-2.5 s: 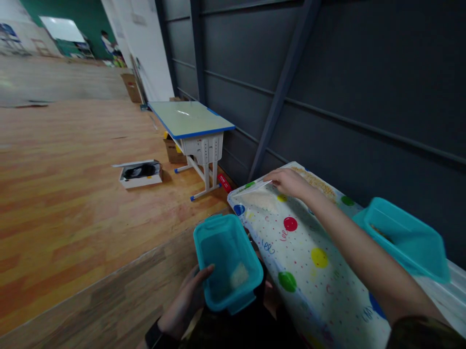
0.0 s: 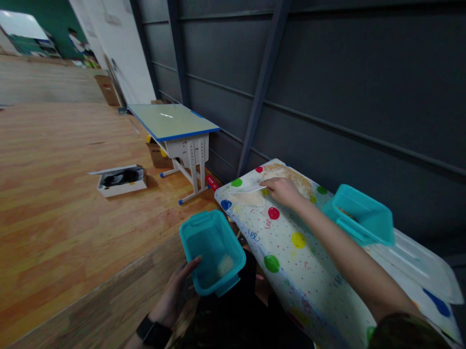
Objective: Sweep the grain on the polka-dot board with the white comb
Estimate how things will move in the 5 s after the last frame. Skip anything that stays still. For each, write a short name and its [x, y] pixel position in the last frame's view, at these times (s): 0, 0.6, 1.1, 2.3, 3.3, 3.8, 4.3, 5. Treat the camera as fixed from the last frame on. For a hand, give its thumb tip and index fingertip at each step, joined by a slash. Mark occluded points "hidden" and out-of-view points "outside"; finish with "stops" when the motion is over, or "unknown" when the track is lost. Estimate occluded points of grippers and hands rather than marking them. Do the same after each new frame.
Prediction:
white slotted comb: [248, 190] [252, 189] [265, 177] [277, 201] [255, 192] [254, 194] [250, 198] [250, 197]
teal plastic container: [212, 252] [213, 241] [218, 242] [214, 238] [215, 236] stops
left hand: [199, 258]/[201, 255] [206, 247]/[207, 244] [213, 249]/[211, 245] [208, 246]/[209, 245] [208, 241]/[211, 242] [209, 241]/[211, 241] [209, 242]/[214, 244] [212, 242]/[215, 243]
right hand: [271, 189]/[257, 185] [282, 195]/[269, 189] [288, 188]/[277, 176] [295, 196]/[289, 195] [267, 183]/[261, 179] [268, 185]/[263, 180] [264, 187]/[260, 185] [263, 188]/[260, 186]

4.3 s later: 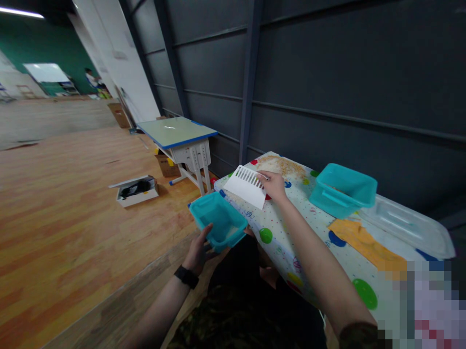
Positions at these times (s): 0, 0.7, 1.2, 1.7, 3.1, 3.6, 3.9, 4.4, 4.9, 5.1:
white slotted comb: [246, 186] [246, 186] [249, 190] [251, 198] [257, 202] [255, 199] [253, 203] [253, 189] [248, 190] [248, 195]
right hand: [257, 175]/[254, 173] [257, 176]/[254, 174] [258, 178]/[258, 178] [263, 186]/[262, 186] [267, 189]/[267, 188] [266, 188]/[267, 188] [264, 190]/[265, 190] [263, 178]/[263, 179] [257, 179]/[258, 179] [257, 182]/[259, 182]

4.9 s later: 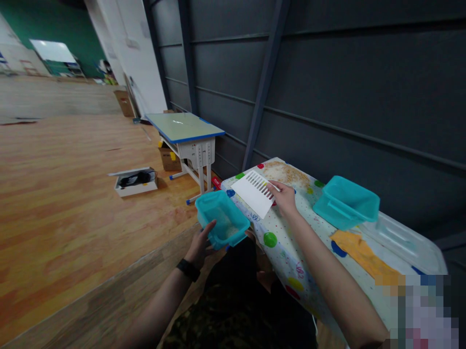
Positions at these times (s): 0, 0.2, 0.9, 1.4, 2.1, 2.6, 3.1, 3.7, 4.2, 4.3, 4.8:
white slotted comb: [254, 193] [254, 198] [266, 185] [262, 186] [256, 187] [260, 191] [259, 193] [266, 193] [254, 198] [257, 196] [260, 195]
right hand: [264, 184]/[265, 183] [264, 187]/[265, 186] [275, 176]/[275, 175] [271, 176]/[270, 174] [267, 177]/[266, 176] [271, 184]/[271, 182] [271, 187]/[271, 184] [277, 185]/[277, 183] [265, 190]/[266, 186] [267, 189]/[268, 185] [270, 190]/[271, 185]

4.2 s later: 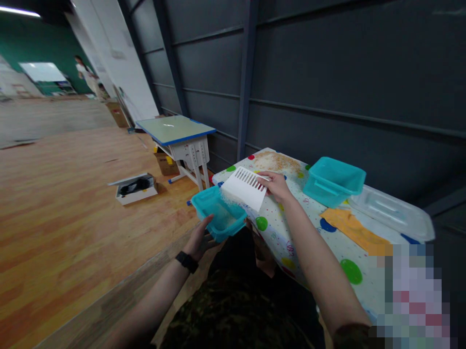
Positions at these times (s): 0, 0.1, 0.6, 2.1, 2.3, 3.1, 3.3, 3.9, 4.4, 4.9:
white slotted comb: [245, 187] [248, 185] [251, 184] [249, 184] [246, 186] [264, 174] [260, 177] [263, 178] [254, 180] [255, 182]
right hand: [254, 178]/[256, 175] [256, 177]/[258, 174] [260, 178]/[260, 174] [257, 181]/[262, 176] [255, 183]/[259, 178] [272, 167]/[271, 167] [271, 170]/[268, 168] [273, 172]/[271, 169] [265, 172]/[262, 169] [264, 174]/[263, 172]

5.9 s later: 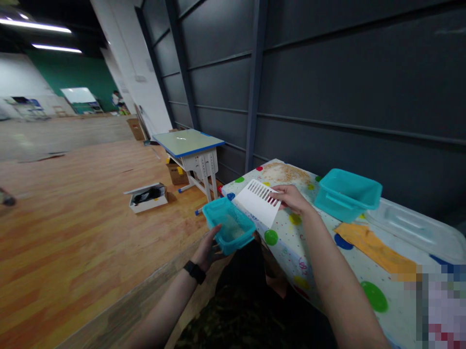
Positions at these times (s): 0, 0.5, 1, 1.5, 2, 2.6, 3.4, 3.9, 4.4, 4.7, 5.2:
white slotted comb: [258, 202] [258, 197] [256, 201] [256, 202] [259, 193] [258, 196] [266, 196] [266, 196] [264, 198] [267, 201] [262, 205]
right hand: [265, 196]/[266, 193] [266, 193]/[266, 191] [266, 196]/[266, 193] [266, 196]/[267, 193] [268, 189]/[267, 188] [267, 191]/[266, 189] [276, 188]/[274, 187] [275, 190]/[276, 189] [273, 194]/[274, 191] [274, 198]/[277, 194] [270, 202]/[274, 197]

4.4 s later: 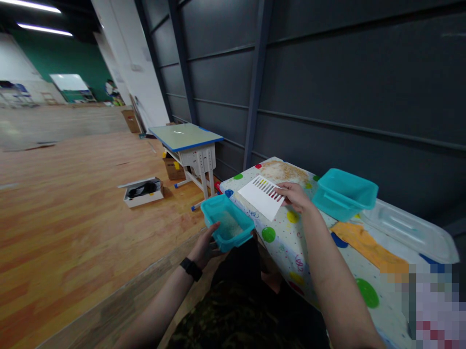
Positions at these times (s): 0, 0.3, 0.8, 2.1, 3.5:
white slotted comb: [262, 196] [265, 199] [260, 203] [254, 197] [281, 188]
right hand: [271, 191]/[273, 189] [273, 196]/[276, 191] [268, 199]/[272, 195] [264, 192]/[264, 189] [297, 180]/[293, 181]

